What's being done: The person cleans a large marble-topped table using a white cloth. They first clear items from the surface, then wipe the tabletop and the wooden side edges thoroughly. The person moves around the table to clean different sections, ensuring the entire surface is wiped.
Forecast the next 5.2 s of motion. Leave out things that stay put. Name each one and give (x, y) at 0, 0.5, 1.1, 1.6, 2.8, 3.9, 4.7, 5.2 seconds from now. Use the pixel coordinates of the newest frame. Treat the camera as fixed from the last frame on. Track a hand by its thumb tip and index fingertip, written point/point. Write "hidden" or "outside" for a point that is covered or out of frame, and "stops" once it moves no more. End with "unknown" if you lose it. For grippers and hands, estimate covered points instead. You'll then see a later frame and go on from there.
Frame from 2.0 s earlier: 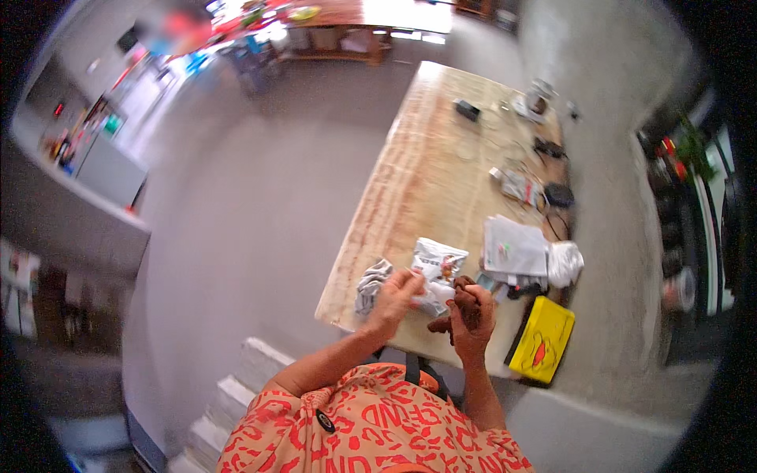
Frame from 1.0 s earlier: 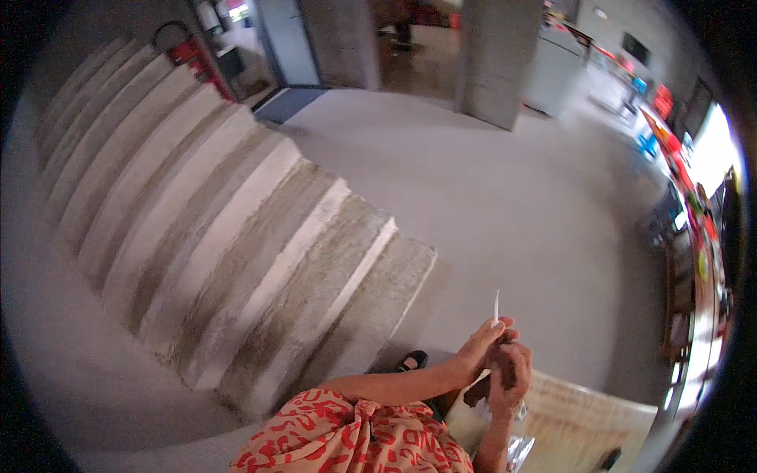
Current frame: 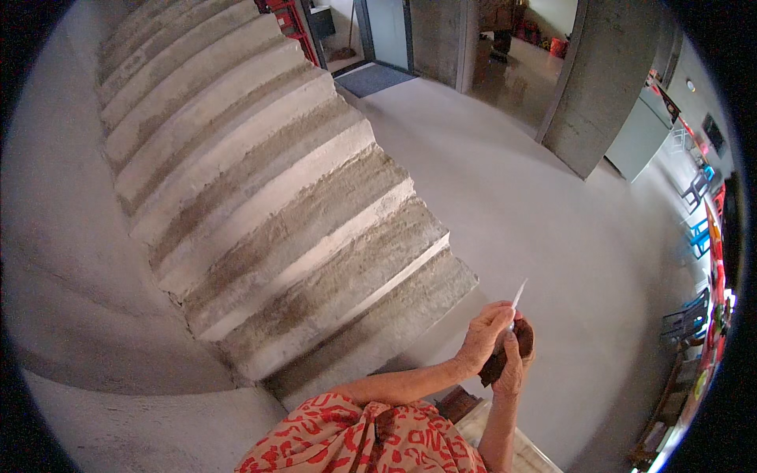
small white glue bottle with long nozzle: (505, 332) (507, 330) (544, 368) (549, 415) outside outside outside outside
brown cloth: (509, 349) (496, 370) (531, 391) (548, 429) outside outside outside outside
left hand: (507, 310)/(513, 312) (512, 307)/(513, 312) (550, 352)/(551, 359) (569, 399)/(567, 409) outside outside outside outside
right hand: (509, 336)/(516, 319) (495, 363)/(503, 351) (518, 399)/(535, 381) (543, 423)/(565, 419) outside outside outside outside

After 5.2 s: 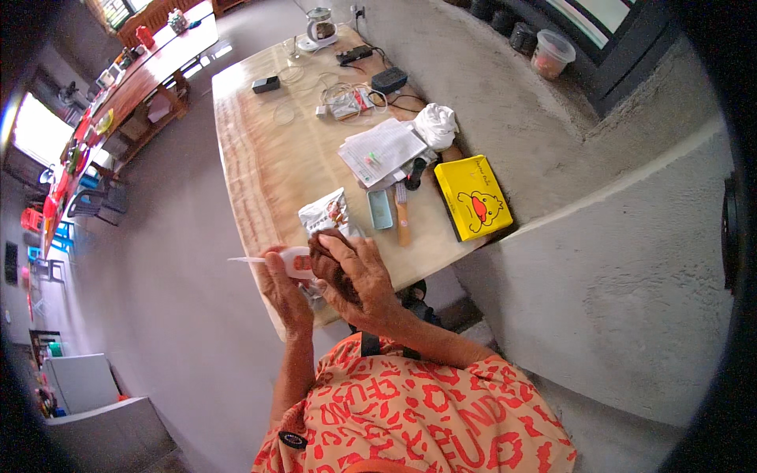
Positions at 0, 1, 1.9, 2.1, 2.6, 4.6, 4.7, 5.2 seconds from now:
small white glue bottle with long nozzle: (298, 263) (478, 164) (527, 125) (568, 100) (595, 107) (589, 109) stops
brown cloth: (330, 265) (489, 193) (519, 201) (524, 213) (534, 231) (470, 263) (461, 264) (436, 282)
left hand: (267, 255)/(282, 249) (474, 172)/(461, 156) (521, 137)/(515, 121) (561, 115)/(562, 95) (587, 117)/(590, 103) (339, 246)/(320, 254) (332, 251)/(310, 261) (337, 252)/(315, 264)
right hand: (318, 285)/(325, 236) (484, 171)/(477, 162) (509, 204)/(517, 182) (513, 212)/(522, 193) (525, 228)/(532, 213) (463, 259)/(462, 251) (455, 263)/(455, 253) (428, 282)/(430, 271)

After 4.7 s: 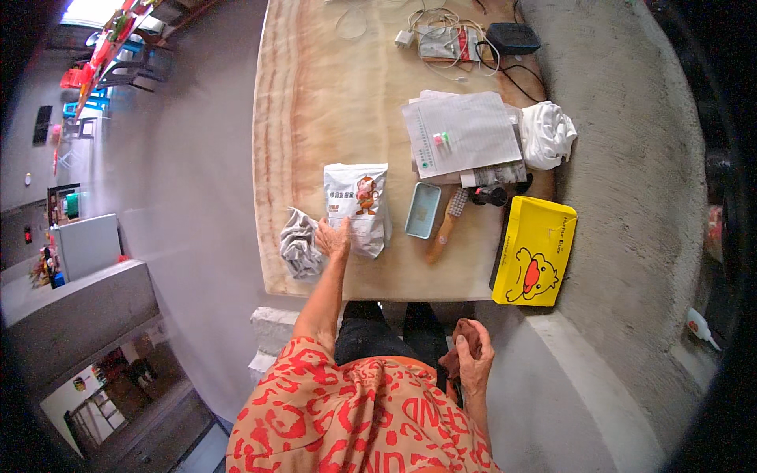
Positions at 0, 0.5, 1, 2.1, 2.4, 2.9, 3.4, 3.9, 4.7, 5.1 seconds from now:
brown cloth: (465, 342) (429, 343) (409, 340) (405, 313) (418, 313) (465, 295) (400, 332) (485, 293) (501, 322) (485, 343)
white pouch with cartoon monkey: (356, 208) (356, 209) (357, 208) (380, 315) (389, 332) (401, 351) (414, 312) (439, 327) (489, 295) (525, 269)
left hand: (349, 220)/(322, 219) (355, 222)/(328, 220) (358, 221)/(346, 218) (370, 328)/(378, 306) (374, 338)/(384, 319) (381, 353)/(390, 335) (397, 309)/(404, 304) (417, 311)/(425, 310) (473, 314)/(478, 297) (518, 283)/(516, 265)
right hand: (460, 338)/(469, 323) (421, 339)/(431, 325) (403, 339)/(414, 325) (402, 302)/(417, 281) (407, 316)/(423, 295) (456, 304)/(466, 288) (394, 346)/(406, 325) (477, 301)/(501, 281) (487, 337)/(513, 316) (476, 356)/(496, 335)

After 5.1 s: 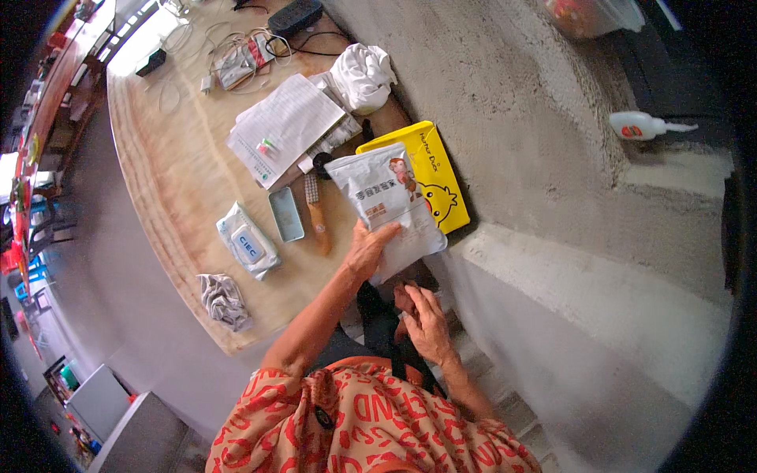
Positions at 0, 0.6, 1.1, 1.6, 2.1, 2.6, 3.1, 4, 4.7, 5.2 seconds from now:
brown cloth: (406, 299) (418, 305) (398, 299) (363, 313) (348, 317) (257, 323) (235, 338) (247, 393) (258, 347) (269, 394)
white pouch with cartoon monkey: (387, 209) (429, 180) (422, 181) stops
CIEC wet wipes pack: (247, 241) (247, 241) (247, 241) (251, 240) (237, 250) (237, 333) (231, 370) (223, 386) (240, 417) (208, 382)
left hand: (398, 225)/(392, 209) (443, 198)/(432, 182) (362, 221)/(347, 214) (268, 243)/(246, 254) (258, 247)/(251, 239) (242, 305)/(271, 295) (225, 325)/(258, 316) (191, 343)/(257, 332) (257, 388)/(267, 355) (210, 347)/(231, 331)
right hand: (405, 316)/(410, 285) (417, 314)/(421, 288) (402, 311)/(398, 283) (370, 328)/(361, 301) (350, 327)/(343, 299) (272, 345)/(245, 328) (249, 364)/(227, 346) (260, 415)/(241, 407) (261, 355)/(250, 336) (274, 409)/(264, 388)

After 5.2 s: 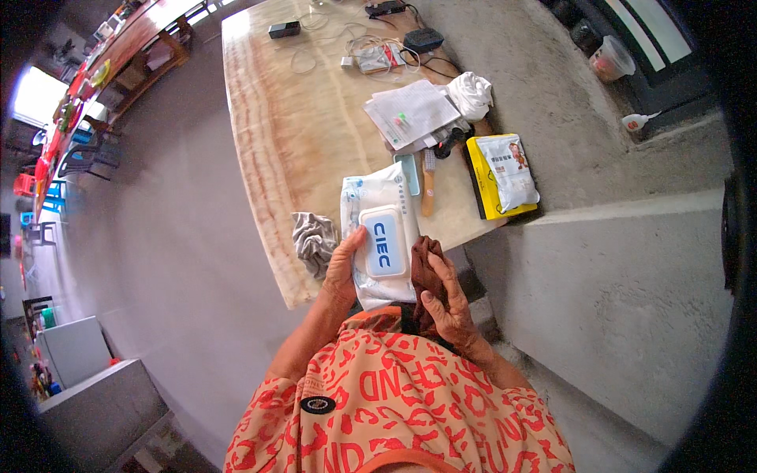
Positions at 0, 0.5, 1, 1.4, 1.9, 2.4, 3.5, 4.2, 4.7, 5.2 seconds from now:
brown cloth: (428, 270) (404, 202) (379, 241) (367, 250) (450, 248) (402, 256) (339, 264) (375, 251) (354, 267) (348, 257)
CIEC wet wipes pack: (380, 238) (385, 244) (387, 251) (378, 240) (387, 236) (360, 223) (332, 244) (335, 255) (360, 248) (371, 243)
left hand: (362, 228)/(380, 224) (365, 234)/(383, 229) (349, 229)/(386, 224) (309, 227)/(373, 225) (373, 231)/(380, 221) (342, 213)/(368, 208) (335, 229)/(368, 211) (341, 227)/(357, 192) (357, 225)/(392, 209) (360, 231)/(401, 229)
right hand: (422, 294)/(428, 259) (399, 225)/(406, 189) (369, 277)/(363, 247) (363, 289)/(352, 266) (448, 240)/(454, 220) (385, 282)/(395, 246) (341, 299)/(329, 271) (368, 265)/(381, 231) (350, 302)/(338, 270) (345, 298)/(336, 281)

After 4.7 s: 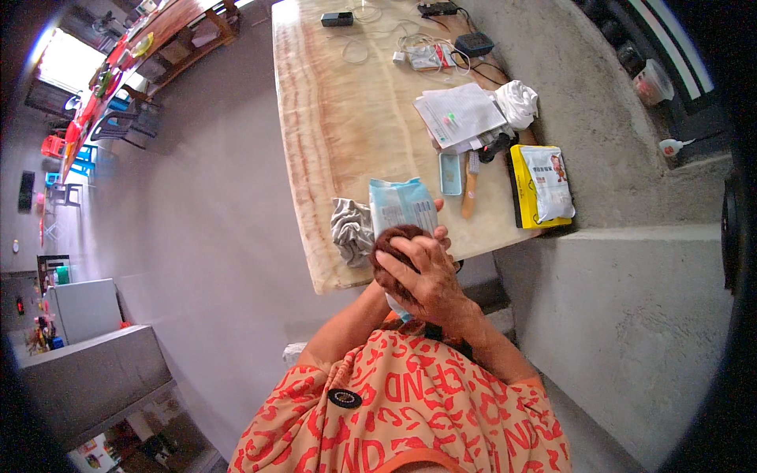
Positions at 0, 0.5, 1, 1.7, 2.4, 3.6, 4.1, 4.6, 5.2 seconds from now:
brown cloth: (397, 253) (393, 243) (409, 221) (447, 264) (431, 225) (454, 237) (507, 242) (528, 278) (541, 284)
CIEC wet wipes pack: (403, 236) (413, 234) (417, 243) (411, 227) (426, 250) (424, 222) (466, 223) (510, 211) (549, 190)
left hand: (403, 213)/(439, 202) (403, 220)/(443, 224) (419, 226)/(447, 220) (392, 194)/(417, 211) (416, 234)/(428, 229) (389, 198)/(422, 195) (465, 222)/(460, 208) (510, 212)/(499, 199) (548, 191)/(535, 180)
right hand: (388, 289)/(382, 254) (383, 284)/(378, 265) (401, 249)/(400, 225) (452, 258)/(451, 243) (421, 251)/(428, 217) (436, 260)/(457, 232) (497, 238)/(516, 225) (537, 263)/(536, 261) (544, 273)/(543, 270)

